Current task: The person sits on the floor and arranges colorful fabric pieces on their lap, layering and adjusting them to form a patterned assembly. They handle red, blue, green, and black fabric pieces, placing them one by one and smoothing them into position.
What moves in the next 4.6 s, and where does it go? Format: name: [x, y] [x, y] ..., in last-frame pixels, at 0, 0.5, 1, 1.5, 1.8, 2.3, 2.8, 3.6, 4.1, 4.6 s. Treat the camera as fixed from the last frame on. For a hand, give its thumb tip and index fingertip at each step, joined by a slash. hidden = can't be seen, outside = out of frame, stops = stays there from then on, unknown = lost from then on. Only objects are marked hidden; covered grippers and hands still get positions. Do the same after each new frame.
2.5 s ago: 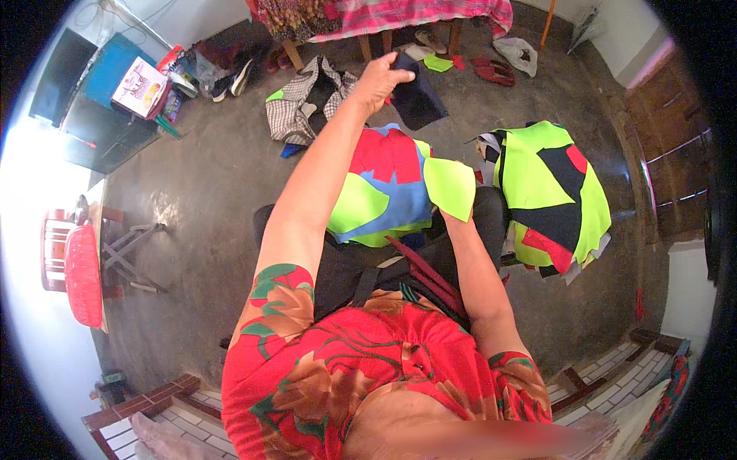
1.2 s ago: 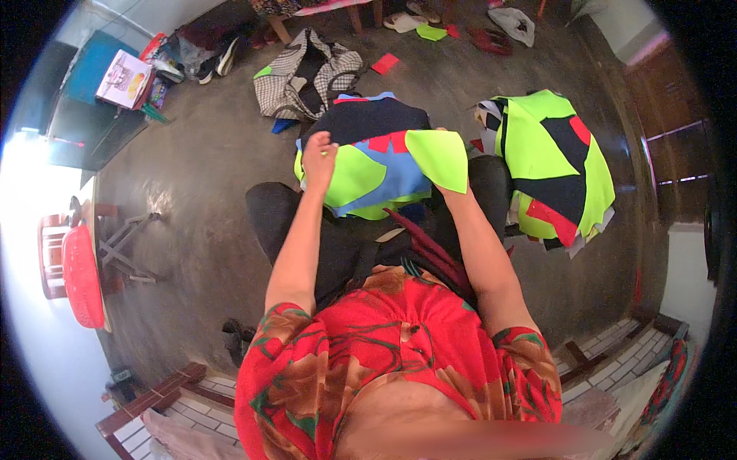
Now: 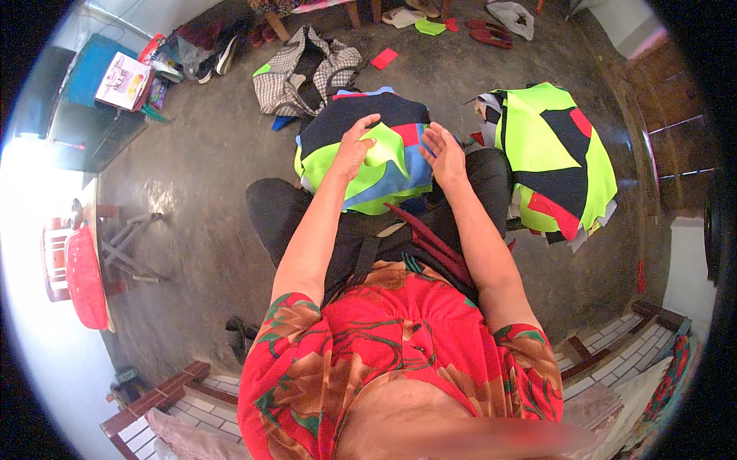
neon green fabric triangle: [385, 147] [384, 137] [385, 131] stops
notched neon green fabric piece: [539, 143] [539, 143] [539, 143] [539, 143] [539, 143] [539, 143] [512, 138] [361, 178] [366, 177] [368, 177]
left hand: [376, 143]/[379, 119] [353, 151]/[347, 129] [363, 170]/[361, 154] [371, 182]/[365, 161] [370, 183]/[365, 161] unknown
right hand: [444, 129]/[432, 124] [446, 128]/[431, 126] [442, 130]/[430, 131] [426, 136]/[415, 136] [460, 149]/[457, 141] [562, 157]/[572, 151] [523, 143]/[525, 139] [389, 183]/[390, 176] [401, 177]/[404, 164] [403, 178]/[403, 164]

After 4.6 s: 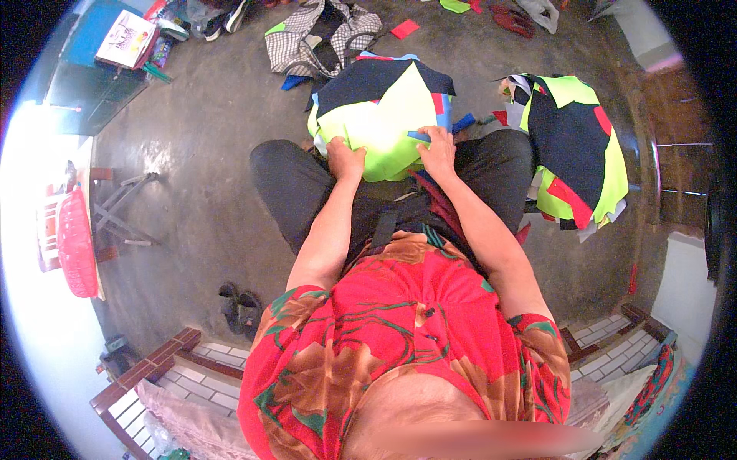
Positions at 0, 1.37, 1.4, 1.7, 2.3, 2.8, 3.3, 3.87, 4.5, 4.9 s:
notched neon green fabric piece: [386, 143] [388, 126] stops
long neon green fabric piece: [613, 175] [613, 175] [613, 175] [613, 175] [620, 163] [482, 131] [435, 157] [446, 137] [421, 132] [423, 128]
left hand: [361, 149]/[342, 139] [382, 154]/[382, 133] [381, 154]/[381, 133] [384, 155]/[383, 133] [384, 154]/[384, 132] [389, 152]/[387, 131] [416, 161]/[419, 144] [407, 163]/[403, 156] [401, 160]/[397, 155] [398, 161]/[394, 155]
right hand: [422, 147]/[423, 133] [455, 126]/[457, 112] [472, 123]/[475, 108] [597, 176]/[614, 173] [621, 182]/[623, 184] [502, 112]/[493, 104] [438, 144]/[430, 146] [471, 118]/[460, 102] [448, 136]/[446, 124] [446, 113]/[459, 81]

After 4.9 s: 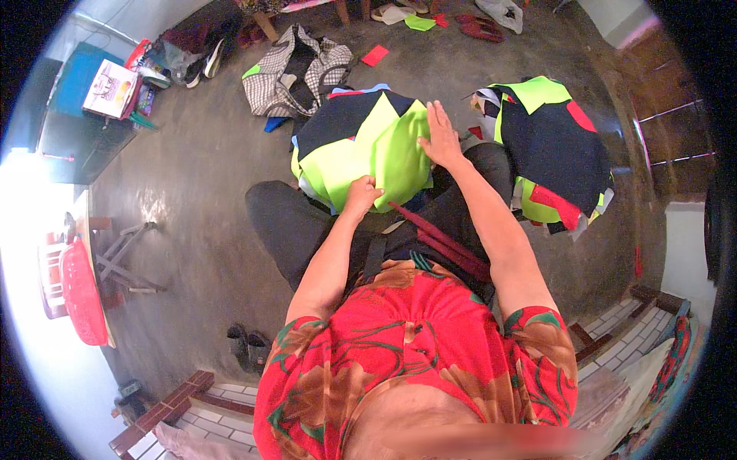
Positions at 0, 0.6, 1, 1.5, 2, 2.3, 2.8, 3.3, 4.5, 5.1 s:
small red fabric piece: [579, 116] [579, 116] [579, 116] [579, 116] [575, 112] [577, 112] [454, 112] [396, 159] [349, 144] [352, 143]
left hand: [383, 192]/[378, 186] [379, 192]/[374, 186] [373, 191]/[361, 182] [375, 192]/[359, 184] [372, 194]/[357, 187] [375, 194]/[359, 186] [378, 190]/[364, 185] [369, 162]/[374, 160] [347, 155]/[341, 148] [355, 172]/[350, 156]
right hand: [422, 138]/[431, 104] [409, 168]/[404, 141] [410, 152]/[408, 129] [527, 112]/[537, 94] [569, 119]/[574, 116] [580, 115]/[583, 114] [487, 105]/[481, 96] [414, 142]/[401, 136] [420, 129]/[414, 133] [415, 131]/[410, 135]

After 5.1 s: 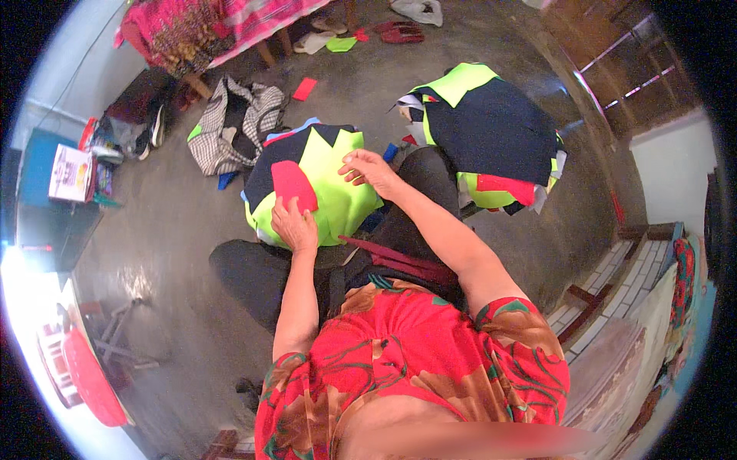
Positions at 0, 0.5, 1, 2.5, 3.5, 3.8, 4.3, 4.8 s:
pointed neon green fabric scrap: [449, 85] [449, 85] [444, 87] [343, 161] [312, 156] stops
left hand: [305, 212]/[295, 198] [311, 215]/[302, 202] [312, 214]/[303, 201] [343, 182]/[329, 176] [300, 201]/[293, 191] [309, 216]/[301, 208] stops
right hand: [348, 158]/[345, 163] [365, 148]/[363, 145] [445, 102]/[451, 89] [364, 158]/[360, 157] [368, 153]/[365, 149] [362, 159]/[362, 152] [415, 155]/[418, 143] [535, 173]/[551, 175]

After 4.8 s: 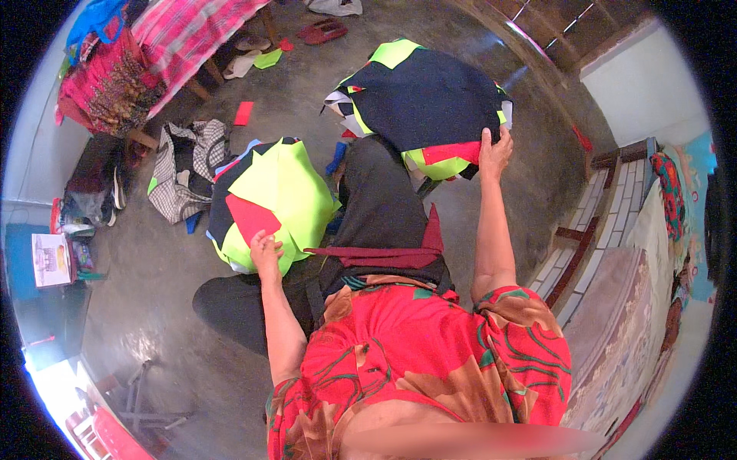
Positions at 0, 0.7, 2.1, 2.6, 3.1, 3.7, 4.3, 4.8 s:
long navy fabric strip: [426, 110] [429, 110] [349, 144] [344, 148] [305, 187] [270, 215] [272, 219] [274, 222]
left hand: [272, 236]/[265, 231] [272, 235]/[266, 230] [275, 197]/[272, 192] [292, 164]/[294, 160] [266, 214]/[266, 207] [241, 241]/[235, 231] [236, 245]/[224, 239] [235, 246]/[223, 243]
right hand: [485, 131]/[502, 127] [497, 125]/[505, 126] [315, 165]/[319, 159] [306, 171]/[307, 159] [311, 161]/[311, 157] [313, 170]/[313, 163] [332, 215]/[332, 204] [306, 177]/[304, 167]

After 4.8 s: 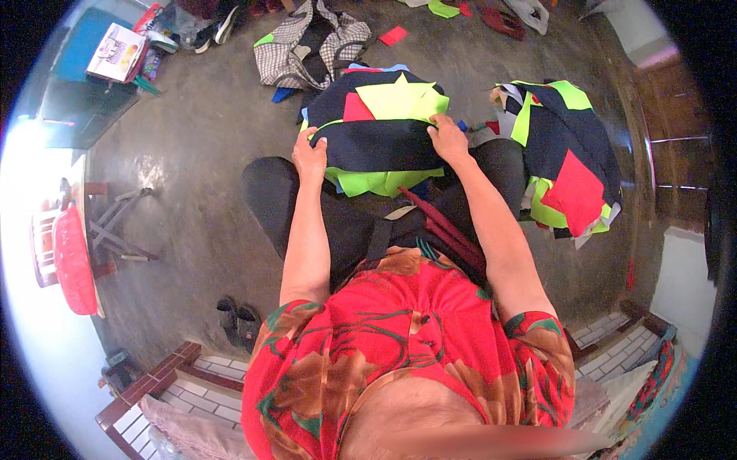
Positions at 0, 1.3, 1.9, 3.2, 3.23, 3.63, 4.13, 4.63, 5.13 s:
small neon green fabric triangle: [570, 94] [570, 94] [570, 94] [563, 86] [557, 81] [425, 130] [410, 150] [347, 118] [341, 121]
left hand: [324, 140]/[314, 130] [350, 147]/[346, 133] [368, 165]/[368, 145] [369, 166]/[369, 146] [370, 165]/[369, 146] [372, 162]/[369, 144] [401, 154]/[395, 135] [329, 114]/[323, 104] [311, 128]/[306, 110]
right hand: [431, 129]/[434, 121] [411, 144]/[413, 137] [408, 148]/[409, 138] [579, 95]/[581, 95] [573, 93]/[573, 93] [459, 113]/[447, 109] [423, 132]/[416, 134] stops

